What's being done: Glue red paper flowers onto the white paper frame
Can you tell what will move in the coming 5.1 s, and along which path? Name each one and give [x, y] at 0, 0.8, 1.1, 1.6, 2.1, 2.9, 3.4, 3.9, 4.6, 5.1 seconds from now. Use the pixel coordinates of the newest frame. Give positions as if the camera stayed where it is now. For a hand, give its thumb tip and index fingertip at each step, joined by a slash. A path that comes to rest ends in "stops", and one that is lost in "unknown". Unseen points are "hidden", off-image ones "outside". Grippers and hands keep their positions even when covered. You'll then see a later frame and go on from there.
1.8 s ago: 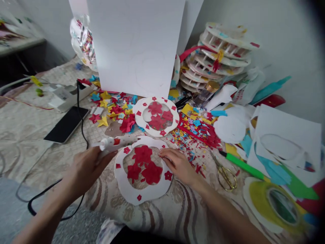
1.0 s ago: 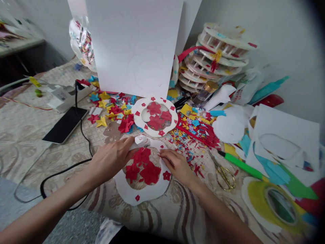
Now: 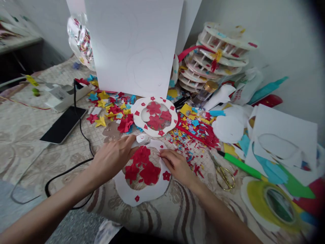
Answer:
white hot glue gun: [141, 139] [141, 140] [140, 140] [98, 137] [81, 138] [80, 140] [111, 142] [129, 140] [130, 138] [95, 132]
small red paper flower: [159, 155] [159, 155] [159, 155] [150, 140] [147, 142] stops
left hand: [136, 149]/[130, 147] [135, 148]/[132, 145] [134, 149]/[132, 146] [99, 148]/[94, 144] [85, 148]/[83, 144] [86, 149]/[85, 148] [112, 152]/[108, 151] [127, 149]/[121, 149] [127, 148]/[123, 147] [97, 143]/[91, 142]
right hand: [164, 159]/[158, 157] [164, 159]/[158, 157] [164, 159]/[158, 158] [154, 145]/[148, 143] [152, 150]/[144, 146] [154, 147]/[141, 143] [156, 145]/[146, 138] [156, 146]/[146, 140] [156, 147]/[145, 139] [155, 147]/[144, 137]

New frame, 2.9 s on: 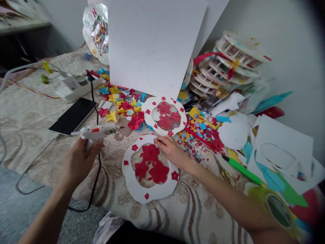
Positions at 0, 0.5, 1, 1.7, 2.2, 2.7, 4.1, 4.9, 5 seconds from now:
white hot glue gun: [95, 133] [126, 138] [143, 137] [144, 135] [112, 126] [99, 134] [95, 139] stops
left hand: [101, 143]/[97, 142] [128, 148]/[122, 147] [141, 147]/[135, 146] [142, 145]/[137, 143] [115, 137]/[107, 136] [106, 143]/[103, 140] [95, 158]/[85, 144] [115, 171]/[114, 160] [123, 171]/[124, 162]
right hand: [164, 147]/[153, 142] [168, 145]/[159, 137] [167, 146]/[159, 138] [167, 147]/[158, 138] [167, 146]/[157, 135] [166, 147]/[157, 135] [174, 145]/[166, 136] [181, 147]/[174, 142] [189, 150]/[177, 149]

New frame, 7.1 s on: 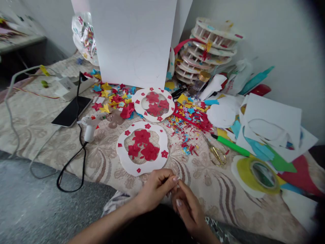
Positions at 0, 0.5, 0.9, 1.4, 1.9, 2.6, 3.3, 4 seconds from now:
left hand: [179, 177]/[174, 192] [147, 191]/[154, 189] [116, 182]/[116, 186] [105, 200]/[101, 201] [125, 183]/[129, 178] [176, 171]/[179, 171] [177, 168]/[178, 171] [178, 173]/[180, 178]
right hand: [177, 202]/[174, 181] [186, 181]/[188, 188] [188, 178]/[185, 189] [182, 175]/[179, 172] [185, 175]/[184, 181] [193, 178]/[181, 166] [188, 183]/[180, 165] [186, 193]/[180, 174]

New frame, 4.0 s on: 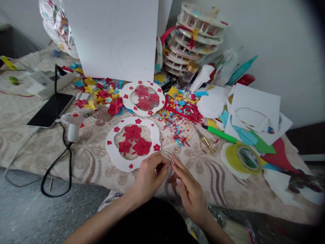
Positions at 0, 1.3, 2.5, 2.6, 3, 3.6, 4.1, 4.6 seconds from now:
left hand: [169, 164]/[171, 169] [171, 158]/[174, 160] unknown
right hand: [178, 183]/[171, 166] [184, 158]/[180, 159] [187, 146]/[183, 142] [182, 147]/[177, 143] [174, 143]/[169, 138] [171, 151]/[166, 141] [185, 134]/[188, 139] [193, 129]/[188, 135]

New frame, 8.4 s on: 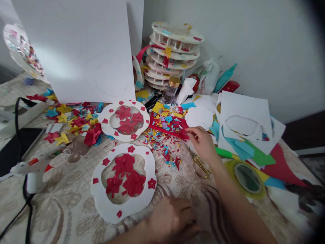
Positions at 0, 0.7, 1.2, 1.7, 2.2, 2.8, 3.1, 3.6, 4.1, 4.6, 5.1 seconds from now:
left hand: [203, 234]/[193, 224] [198, 230]/[188, 227] [199, 234]/[187, 227] [198, 229]/[186, 225] [197, 229]/[186, 225] [197, 229]/[185, 224] [197, 228]/[185, 224] [196, 231]/[185, 225] [198, 230]/[184, 223] [197, 228]/[184, 223] [191, 236]/[181, 233]
right hand: [191, 134]/[186, 132] [196, 130]/[193, 125] [193, 128]/[191, 127] [194, 124]/[193, 124] [194, 130]/[193, 129] [192, 127]/[189, 126] [193, 126]/[191, 126] [178, 129]/[175, 128] [184, 123]/[181, 123] [183, 124]/[181, 124] [181, 129]/[182, 129]

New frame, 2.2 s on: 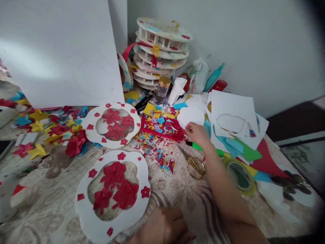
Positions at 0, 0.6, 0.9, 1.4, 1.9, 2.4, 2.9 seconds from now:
left hand: [193, 238]/[182, 233] [194, 238]/[182, 232] [194, 236]/[182, 233] [193, 239]/[181, 233] [194, 238]/[181, 232] [193, 237]/[181, 232] outside
right hand: [187, 130]/[186, 130] [184, 128]/[181, 127] [185, 126]/[183, 127] [170, 131]/[168, 130] [176, 125]/[173, 124] [175, 126]/[173, 125] [173, 132]/[174, 131]

